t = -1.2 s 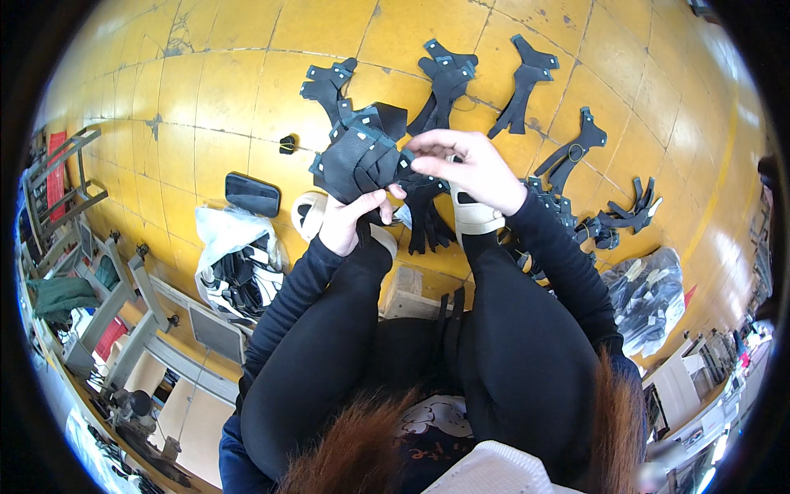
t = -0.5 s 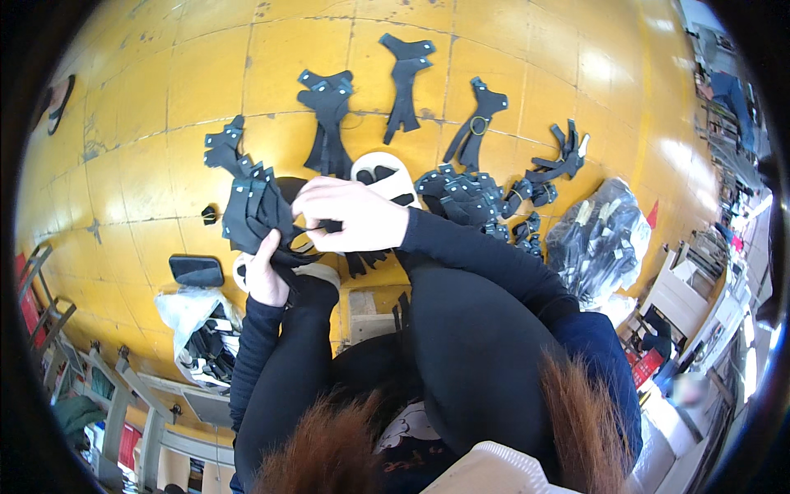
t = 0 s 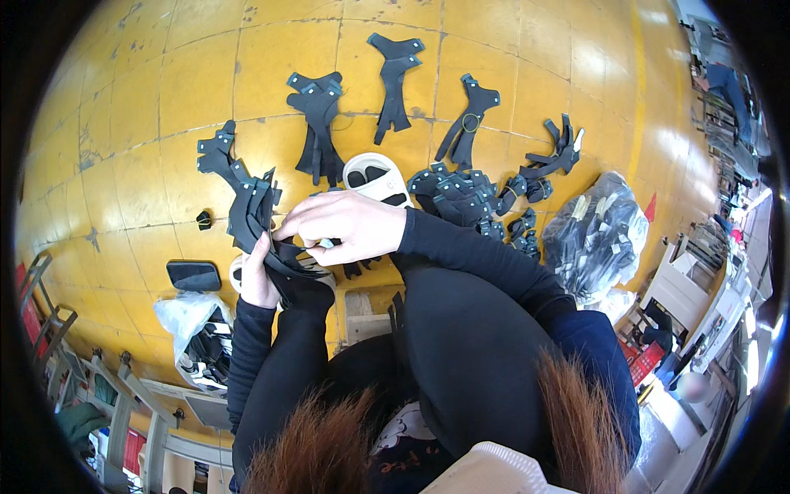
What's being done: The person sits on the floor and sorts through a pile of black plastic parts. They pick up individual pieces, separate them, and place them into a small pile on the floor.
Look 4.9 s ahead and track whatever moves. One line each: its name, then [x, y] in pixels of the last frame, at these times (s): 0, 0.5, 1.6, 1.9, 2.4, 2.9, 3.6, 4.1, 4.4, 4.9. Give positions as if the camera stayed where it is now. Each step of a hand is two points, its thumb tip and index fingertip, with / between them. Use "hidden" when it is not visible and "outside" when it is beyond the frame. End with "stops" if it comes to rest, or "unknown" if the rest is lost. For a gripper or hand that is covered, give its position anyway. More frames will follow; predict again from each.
bundle of black plastic parts: [257, 220] [261, 225] [259, 222] [221, 222] [244, 218] [246, 219] [258, 228] [257, 218] [228, 217] [243, 223]
black forked plastic part: hidden [286, 248] [292, 260] [335, 214] [473, 109] stops
black forked plastic part: hidden hidden hidden hidden hidden hidden [314, 201] [334, 175] [327, 228] [334, 241]
left hand: [263, 234]/[273, 221] [258, 242]/[277, 221] [286, 244]/[275, 212] [228, 229]/[230, 211] [260, 236]/[251, 213] [275, 242]/[268, 220] [305, 261]/[291, 237] [297, 243]/[278, 210] [256, 230]/[242, 209] [285, 240]/[273, 223]
right hand: [315, 255]/[304, 244] [321, 257]/[327, 246] [337, 269]/[335, 263] [389, 201]/[383, 199] [495, 104]/[496, 97] [468, 128]/[473, 126] [323, 206]/[313, 196] [330, 199]/[324, 184] [344, 239]/[332, 224] [330, 215]/[318, 197]

